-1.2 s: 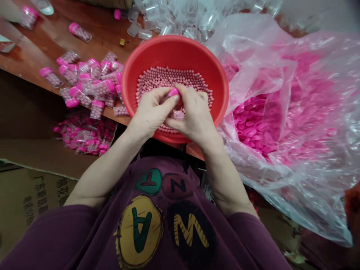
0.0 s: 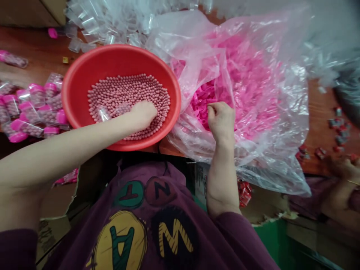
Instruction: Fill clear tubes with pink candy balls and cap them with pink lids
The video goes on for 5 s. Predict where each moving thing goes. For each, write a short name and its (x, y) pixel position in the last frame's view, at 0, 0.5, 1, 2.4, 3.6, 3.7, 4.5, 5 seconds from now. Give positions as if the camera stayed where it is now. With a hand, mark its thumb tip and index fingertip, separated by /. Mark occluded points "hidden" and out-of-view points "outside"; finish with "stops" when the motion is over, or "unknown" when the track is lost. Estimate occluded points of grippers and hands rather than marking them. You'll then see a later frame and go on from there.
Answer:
clear plastic tube: (138, 105) (149, 102) (113, 111) (117, 113) (124, 118) (124, 118) (121, 114) (118, 112)
pink plastic lid: hidden hidden (135, 104) (136, 105) (142, 112) (143, 113) (138, 107) (138, 107)
left hand: (153, 116)/(147, 113) (158, 112)/(155, 111) (136, 114)/(135, 110) (141, 112)/(141, 113) (143, 115)/(146, 117) (143, 115)/(145, 116) (138, 115)/(140, 117) (139, 112)/(141, 110)
right hand: (207, 106)/(200, 105) (200, 103)/(198, 98) (135, 101)/(127, 96) (138, 108)/(134, 105) (145, 119)/(138, 106) (146, 113)/(144, 92) (135, 126)/(133, 100) (135, 127)/(131, 100)

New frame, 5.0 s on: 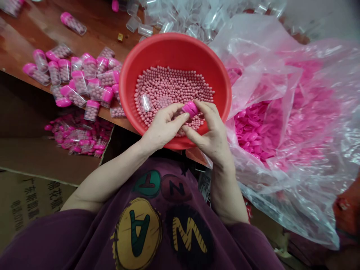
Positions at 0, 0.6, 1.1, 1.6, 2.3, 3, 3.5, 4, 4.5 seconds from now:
clear plastic tube: (183, 113) (176, 108) hidden hidden hidden hidden hidden hidden hidden
pink plastic lid: (191, 109) (180, 104) hidden hidden hidden hidden hidden hidden hidden
clear plastic tube: (164, 102) (166, 101) (167, 101) (179, 92) (185, 98) (192, 104) (187, 111) (187, 111) (180, 110)
pink plastic lid: hidden hidden hidden hidden hidden (218, 93) (193, 101) (192, 103) (185, 104)
left hand: (189, 114)/(192, 113) (192, 101)/(188, 105) (155, 83)/(161, 77) (191, 102)/(193, 89) (195, 114)/(200, 118) (196, 111)/(198, 101) (188, 112)/(189, 110) (189, 111)/(191, 108) (187, 96)/(186, 101)
right hand: (179, 128)/(188, 100) (170, 120)/(177, 97) (164, 103)/(162, 105) (182, 111)/(183, 98) (245, 115)/(238, 108) (218, 99)/(218, 85) (196, 103)/(192, 99) (196, 105)/(191, 101) (185, 117)/(178, 101)

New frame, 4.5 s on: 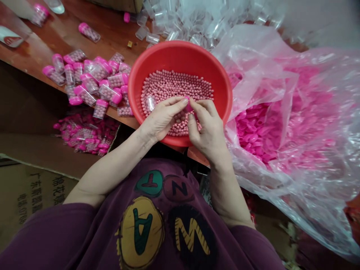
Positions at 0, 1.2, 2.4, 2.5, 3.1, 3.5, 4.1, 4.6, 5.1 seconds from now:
clear plastic tube: (151, 103) (151, 103) (183, 104) (191, 109) (213, 128) (195, 109) (203, 107) (196, 107) (187, 114)
pink plastic lid: hidden hidden hidden hidden hidden hidden hidden (224, 105) (196, 108)
left hand: (191, 97)/(189, 102) (184, 112)/(187, 100) (176, 106)/(181, 94) (182, 110)/(192, 101) (223, 131)/(212, 133) (198, 115)/(191, 112) (205, 116)/(203, 114) (203, 106)/(202, 104) (192, 111)/(197, 109)
right hand: (189, 115)/(182, 100) (180, 119)/(187, 92) (182, 111)/(183, 97) (187, 113)/(188, 101) (230, 128)/(215, 118) (234, 126)/(229, 119) (245, 122)/(242, 119) (224, 107)/(224, 99) (200, 110)/(193, 105)

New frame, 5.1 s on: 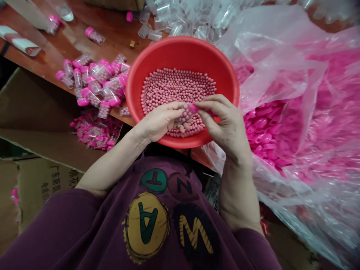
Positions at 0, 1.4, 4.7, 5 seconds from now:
clear plastic tube: (185, 115) (179, 109) hidden hidden
bunch of clear plastic tubes: hidden hidden (178, 110) (174, 118)
left hand: (189, 111)/(194, 110) (189, 104)/(189, 102) (166, 120)/(181, 102) (156, 114)/(150, 120)
right hand: (197, 111)/(190, 106) (198, 104)/(199, 89) (183, 126)/(173, 101) (200, 121)/(190, 127)

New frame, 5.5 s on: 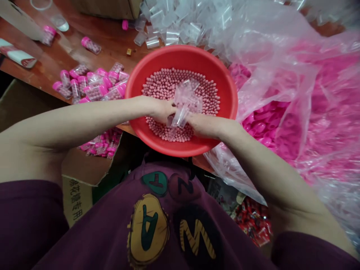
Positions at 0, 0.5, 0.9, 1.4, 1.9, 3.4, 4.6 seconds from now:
bunch of clear plastic tubes: (184, 103) (185, 96) (182, 79) (188, 90) (181, 86) stops

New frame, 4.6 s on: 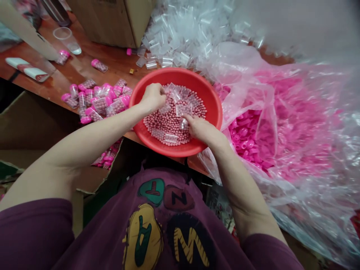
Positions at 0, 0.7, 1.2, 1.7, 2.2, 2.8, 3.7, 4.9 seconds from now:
clear tubes with pink candy: hidden hidden hidden (174, 102) (178, 107) (182, 116) (183, 126) (188, 126)
right hand: (190, 124)/(182, 116) (193, 121)/(191, 123) (165, 115)/(166, 113) (167, 106)/(177, 104) (178, 107)/(178, 111) (183, 109)/(184, 119) (229, 133)/(228, 134) (227, 134)/(230, 136)

